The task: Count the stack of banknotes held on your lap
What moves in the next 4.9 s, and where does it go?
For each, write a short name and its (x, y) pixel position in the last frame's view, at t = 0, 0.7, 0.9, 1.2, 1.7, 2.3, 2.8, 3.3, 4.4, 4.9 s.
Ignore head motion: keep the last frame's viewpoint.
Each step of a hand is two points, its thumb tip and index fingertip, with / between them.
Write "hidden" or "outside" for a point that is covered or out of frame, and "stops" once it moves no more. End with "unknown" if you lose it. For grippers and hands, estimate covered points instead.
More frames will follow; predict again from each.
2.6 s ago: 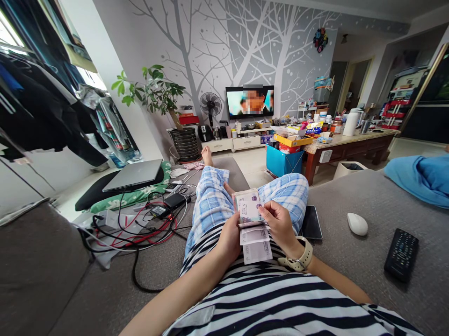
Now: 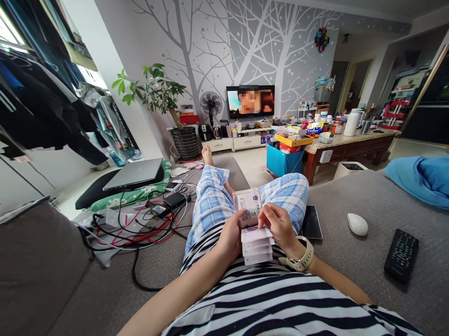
right hand: (264, 206)/(261, 221) (262, 204)/(270, 216) (264, 204)/(270, 217) (263, 206)/(264, 215) (264, 206)/(264, 215) (267, 206)/(265, 221) (262, 205)/(267, 205) (265, 204)/(266, 214) (265, 206)/(263, 214) (268, 205)/(266, 220)

